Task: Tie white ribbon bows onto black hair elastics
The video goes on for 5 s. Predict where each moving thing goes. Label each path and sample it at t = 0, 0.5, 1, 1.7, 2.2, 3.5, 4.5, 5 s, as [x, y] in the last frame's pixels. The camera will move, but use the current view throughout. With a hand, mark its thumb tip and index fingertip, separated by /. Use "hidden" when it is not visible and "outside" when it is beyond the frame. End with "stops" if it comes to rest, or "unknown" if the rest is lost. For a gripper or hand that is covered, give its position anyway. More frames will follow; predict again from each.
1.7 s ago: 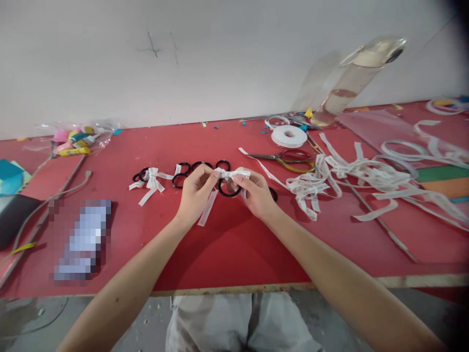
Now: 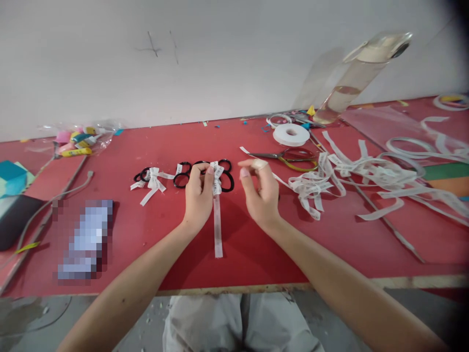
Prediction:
white ribbon bow on black elastic: [218, 178] [231, 185] [234, 189] [234, 188] [234, 187] [221, 190] [143, 160] [144, 162]
white printed ribbon strip: [274, 176] [274, 176] [274, 176] [274, 176] [274, 176] [257, 165] [230, 181] [230, 181]
black hair elastic: hidden hidden hidden hidden hidden hidden [215, 181] [218, 190]
left hand: [212, 168]/[212, 171] [228, 180]/[227, 177] [229, 185]/[228, 179] [229, 179]/[228, 180] [224, 174]/[229, 171] [209, 177]/[218, 173] [167, 167]/[172, 167] [221, 195]/[220, 186]
right hand: [243, 170]/[238, 166] [236, 171]/[230, 184] [242, 170]/[239, 183] [243, 168]/[239, 181] [230, 173]/[232, 181] [262, 167]/[261, 171] [232, 182]/[233, 188] [230, 185]/[228, 188]

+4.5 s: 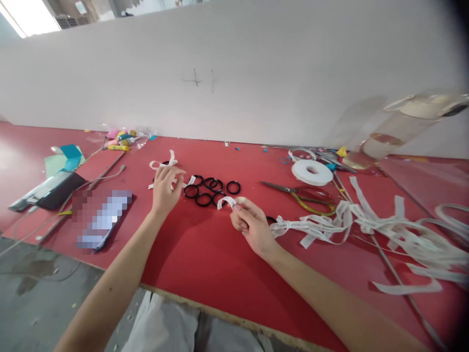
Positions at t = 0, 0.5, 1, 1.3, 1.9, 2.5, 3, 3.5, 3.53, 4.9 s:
white printed ribbon strip: [232, 202] [231, 203] [227, 220] [241, 205] [254, 203] [241, 193] [230, 195] [229, 201] [229, 201] [238, 197]
black hair elastic: [219, 198] [221, 207] [233, 204] [240, 202] [252, 198] stops
left hand: [183, 175]/[187, 176] [224, 212]/[225, 203] [246, 239]/[250, 229] [238, 231]/[235, 238] [225, 218]/[229, 222] [225, 212]/[237, 209] [216, 205]/[227, 187] [227, 217]/[245, 220] [227, 218]/[246, 221] [217, 203]/[214, 198]
right hand: [234, 204]/[235, 210] [232, 206]/[229, 208] [233, 228]/[219, 228] [252, 197]/[243, 199] [292, 175]/[285, 176] [257, 190]/[262, 181] [220, 221]/[222, 220] [232, 216]/[228, 198] [232, 218]/[226, 201] [243, 198]/[242, 189]

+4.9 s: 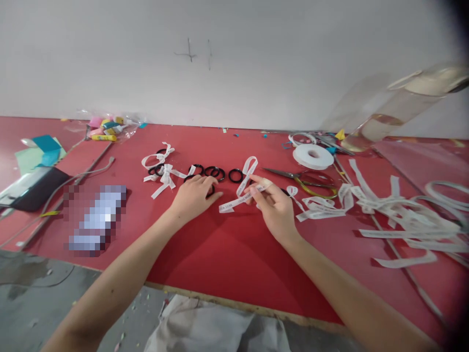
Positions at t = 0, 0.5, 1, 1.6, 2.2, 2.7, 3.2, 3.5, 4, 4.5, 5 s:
white printed ribbon strip: [245, 186] [244, 190] [242, 192] [250, 212] [244, 215] [226, 193] [231, 192] [232, 193] [226, 193] [227, 189] [224, 199]
black hair elastic: [208, 190] hidden hidden [232, 215] stops
left hand: [221, 193]/[217, 188] [232, 210]/[234, 210] [243, 197]/[242, 210] [240, 219]/[253, 241] [260, 266]/[274, 292] [222, 191]/[243, 198] [234, 197]/[251, 203] [231, 204]/[250, 217] [218, 173]/[238, 179] [210, 174]/[238, 174] [223, 182]/[238, 184]
right hand: [251, 187]/[248, 177] [243, 198]/[241, 184] [245, 199]/[242, 188] [255, 201]/[240, 191] [240, 209]/[225, 202] [236, 200]/[236, 209] [242, 197]/[243, 208] [244, 193]/[244, 198] [232, 210]/[230, 222] [241, 196]/[236, 208] [229, 222]/[226, 228]

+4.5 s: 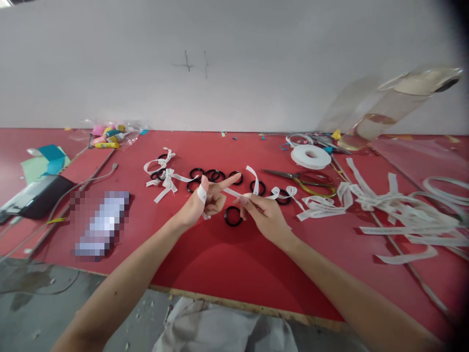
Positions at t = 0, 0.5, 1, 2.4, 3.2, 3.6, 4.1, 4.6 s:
white printed ribbon strip: [227, 192] [224, 201] [225, 193] [237, 230] [207, 198] [207, 192] [215, 199] [217, 200]
left hand: [210, 177]/[237, 177] [223, 184]/[238, 186] [223, 184]/[233, 172] [247, 263]/[248, 236] [206, 181]/[248, 187] [204, 174]/[238, 181] [220, 184]/[235, 172] [223, 186]/[239, 175]
right hand: [241, 197]/[237, 210] [230, 224]/[228, 230] [237, 203]/[239, 218] [247, 199]/[231, 197] [236, 205]/[235, 211] [242, 202]/[241, 206] [225, 226]/[221, 228] [225, 226]/[209, 216]

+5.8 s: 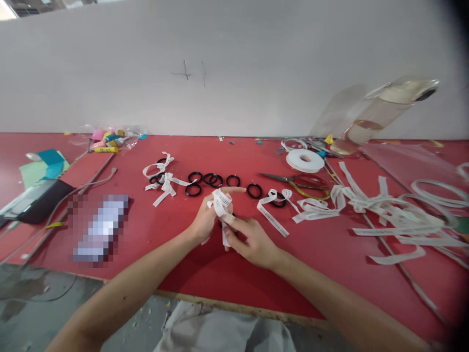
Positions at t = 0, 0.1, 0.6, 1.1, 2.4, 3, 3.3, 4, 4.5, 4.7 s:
white printed ribbon strip: [221, 204] [221, 203] [215, 200] [221, 214] [229, 222] [227, 214] [213, 200] [221, 203] [211, 200] [212, 200]
left hand: [232, 197]/[243, 190] [231, 196]/[243, 191] [227, 193]/[242, 193] [241, 212]/[253, 228] [248, 232]/[258, 208] [244, 216]/[245, 191] [217, 181]/[243, 186] [234, 191]/[240, 180] [221, 181]/[236, 178] unknown
right hand: [225, 231]/[210, 223] [231, 226]/[217, 224] [257, 196]/[249, 190] [232, 215]/[222, 198] [240, 207]/[230, 205] [235, 206]/[231, 208] [234, 207]/[229, 209] [227, 219]/[220, 221] [216, 233]/[204, 213] [217, 230]/[205, 209]

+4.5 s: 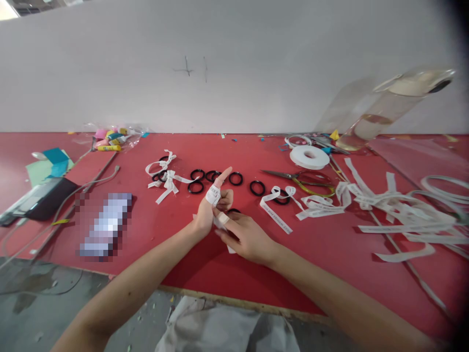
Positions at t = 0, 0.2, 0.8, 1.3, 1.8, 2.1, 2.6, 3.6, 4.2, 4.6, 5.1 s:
white printed ribbon strip: [213, 198] [214, 197] [219, 199] [215, 202] [217, 198] [227, 206] [230, 211] [234, 215] [230, 213] stops
right hand: [218, 230]/[206, 210] [220, 227]/[207, 206] [221, 229]/[211, 209] [221, 232]/[212, 207] [232, 223]/[219, 210] [228, 214]/[222, 205] [242, 209]/[240, 209] [243, 206]/[245, 208] [260, 202]/[255, 212] [263, 200]/[258, 210] [263, 192]/[258, 204]

